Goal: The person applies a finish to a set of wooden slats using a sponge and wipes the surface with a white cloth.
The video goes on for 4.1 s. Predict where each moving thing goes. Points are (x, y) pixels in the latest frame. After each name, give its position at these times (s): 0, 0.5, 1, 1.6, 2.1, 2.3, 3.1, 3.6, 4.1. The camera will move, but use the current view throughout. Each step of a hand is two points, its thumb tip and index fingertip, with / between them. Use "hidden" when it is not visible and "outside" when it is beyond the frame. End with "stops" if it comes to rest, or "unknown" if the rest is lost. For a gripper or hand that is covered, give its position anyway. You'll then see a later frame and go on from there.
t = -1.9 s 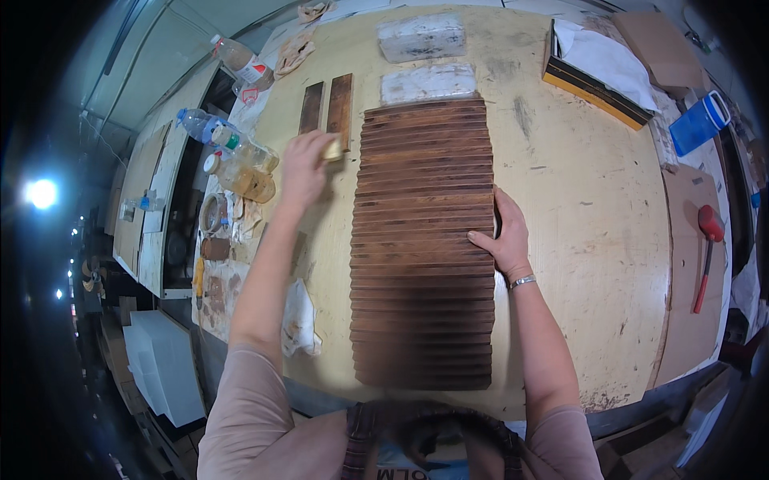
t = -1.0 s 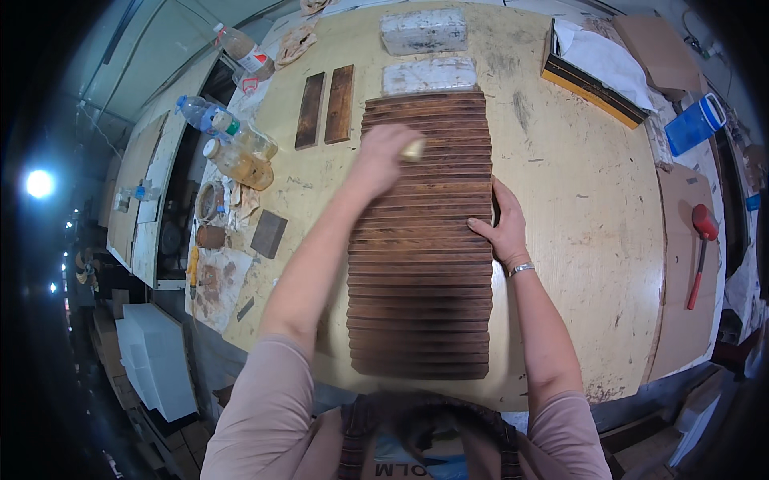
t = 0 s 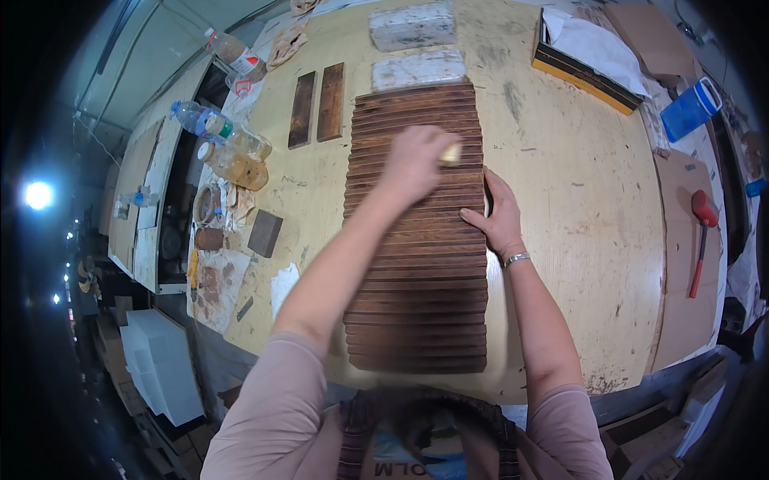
yellow sponge: (449, 154) (432, 160) (378, 145) (415, 183) (423, 197) (333, 204) (338, 202) (365, 213) (453, 195)
left hand: (432, 158)/(452, 140) (412, 165)/(428, 144) (370, 159)/(386, 139) (392, 188)/(411, 171) (410, 206)/(431, 186) (331, 210)/(347, 192) (330, 210)/(342, 191) (352, 226)/(364, 202) (436, 204)/(455, 180)
right hand: (459, 212)/(484, 168) (461, 212)/(484, 167) (458, 211)/(483, 167) (460, 210)/(484, 166) (460, 209)/(484, 166) (458, 208)/(483, 166) (459, 207)/(483, 165) (460, 206)/(484, 166) (459, 241)/(497, 189)

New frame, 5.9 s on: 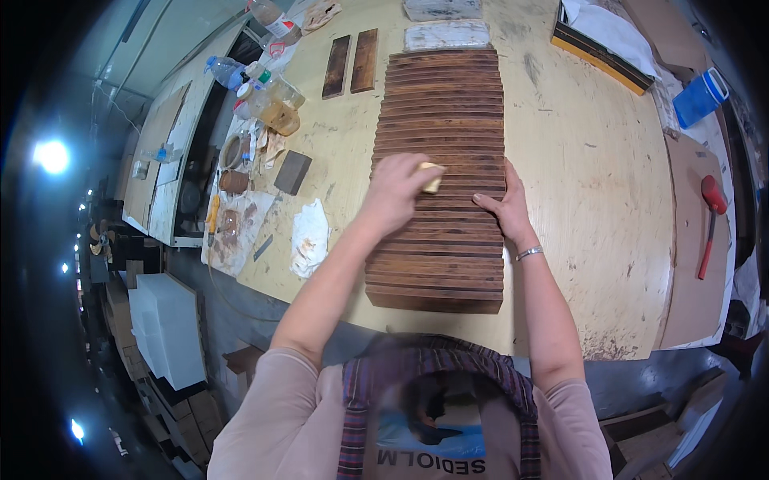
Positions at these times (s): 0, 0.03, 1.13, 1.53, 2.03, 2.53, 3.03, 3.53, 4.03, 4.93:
yellow sponge: (430, 179) (417, 178) (532, 182) (355, 179) (402, 190) (300, 237) (257, 221) (247, 236) stops
white cloth: (309, 238) (309, 238) (309, 238) (309, 238) (309, 238) (309, 238) (309, 238) (330, 239) (425, 238) (438, 233)
left hand: (412, 183)/(438, 172) (396, 183)/(419, 170) (515, 187)/(531, 174) (349, 185)/(354, 167) (383, 195)/(394, 177) (305, 241)/(290, 225) (272, 225)/(259, 213) (326, 249)/(337, 231) (456, 274)/(477, 253) (429, 225)/(443, 218)
right hand: (473, 196)/(500, 156) (472, 196)/(500, 156) (463, 226)/(492, 184) (462, 227)/(499, 187) (467, 224)/(495, 181) (476, 218)/(498, 180) (488, 221)/(520, 183) (470, 295)/(527, 240) (467, 305)/(512, 244) (463, 278)/(513, 232)

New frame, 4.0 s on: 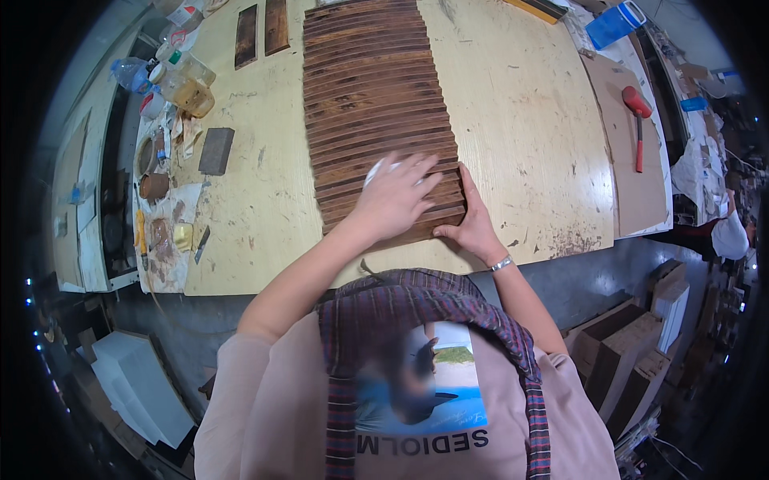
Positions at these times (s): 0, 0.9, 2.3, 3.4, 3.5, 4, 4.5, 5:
white cloth: (380, 172) (396, 162) (436, 158) (314, 248) (327, 279) (321, 260) (436, 180) (401, 172)
dark wooden slat: (399, 233) (399, 233) (399, 233) (406, 249) (398, 251) (399, 227) (395, 232) (395, 232)
left hand: (418, 203)/(434, 176) (383, 157)/(395, 147) (406, 184)/(418, 174) (322, 249)/(312, 237) (329, 271)/(321, 262) (319, 239)/(312, 224) (458, 193)/(462, 186) (424, 194)/(427, 189)
right hand: (434, 234)/(463, 164) (424, 207)/(461, 152) (421, 195)/(453, 151) (447, 249)/(465, 219) (445, 252)/(462, 225) (436, 218)/(466, 176) (423, 222)/(448, 176) (425, 219)/(455, 178)

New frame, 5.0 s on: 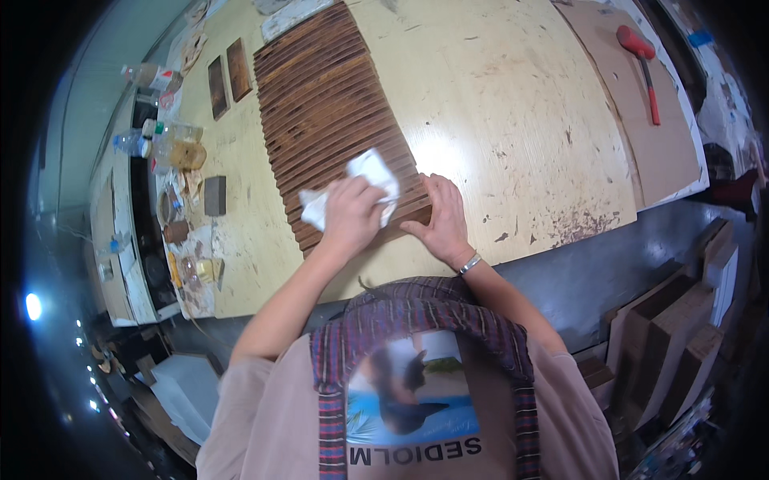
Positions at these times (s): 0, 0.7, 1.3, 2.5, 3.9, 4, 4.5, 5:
white cloth: (354, 188) (333, 200) (286, 247) (319, 194) (345, 153) (301, 177) (310, 180) (282, 205)
left hand: (389, 202)/(390, 197) (362, 214)/(363, 206) (316, 257)/(324, 238) (342, 208)/(345, 181) (331, 168)/(340, 141) (305, 184)/(305, 160) (305, 188)/(305, 165) (273, 212)/(275, 197)
right hand: (405, 224)/(426, 177) (402, 225)/(423, 176) (409, 221)/(428, 174) (410, 170)/(417, 144) (384, 145)/(394, 123) (383, 146)/(389, 128) (401, 143)/(406, 120) (405, 144)/(411, 120)

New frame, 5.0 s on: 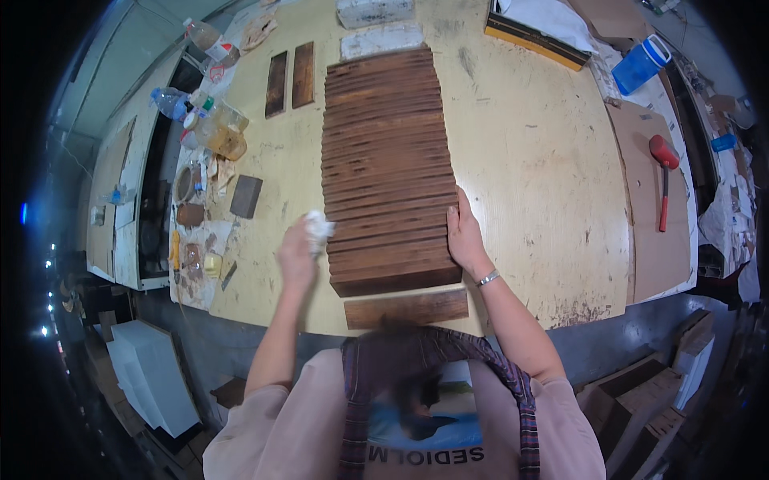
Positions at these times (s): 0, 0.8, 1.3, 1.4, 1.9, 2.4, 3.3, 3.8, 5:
white cloth: (317, 230) (335, 311) (419, 170) (424, 175) (423, 182) (385, 188) (394, 124) (405, 125) (318, 150)
dark wooden slat: (406, 308) (398, 288) stops
left hand: (307, 235)/(313, 221) (330, 306)/(332, 303) (400, 187)/(403, 165) (403, 195)/(412, 172) (403, 197)/(421, 177) (376, 197)/(393, 182) (370, 129)/(381, 115) (409, 136)/(415, 111) (313, 142)/(318, 132)
right hand: (451, 210)/(460, 188) (452, 292)/(464, 271) (413, 282)/(424, 211) stops

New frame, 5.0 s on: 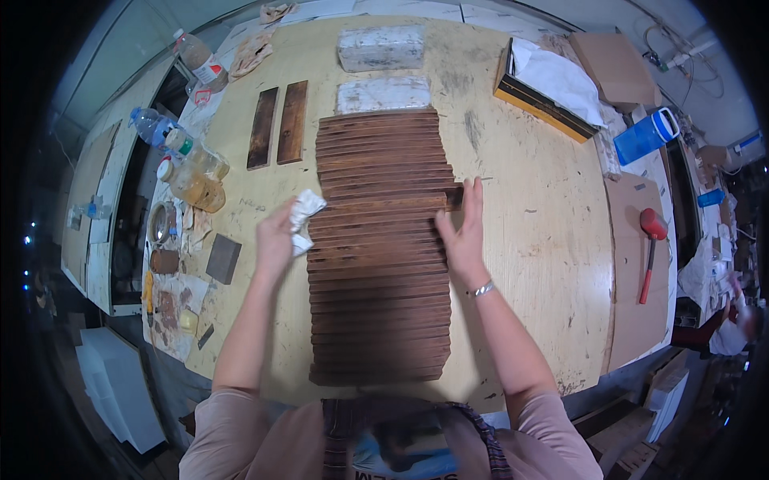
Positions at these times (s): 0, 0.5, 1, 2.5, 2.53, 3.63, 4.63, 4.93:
white cloth: (304, 218) (327, 188) (386, 124) (293, 136) (304, 126) (361, 132) (343, 148) (369, 149)
left hand: (299, 210)/(306, 197) (350, 196)/(370, 180) (380, 142)/(389, 122) (292, 137)/(305, 125) (303, 130)/(316, 117) (378, 143)/(394, 129) (356, 166)/(366, 144) (383, 168)/(397, 151)
right hand: (431, 216)/(461, 182) (441, 142)/(443, 133) (434, 129)/(431, 120) (432, 129)/(431, 121) (435, 129)/(434, 121) (438, 129)/(437, 121) stops

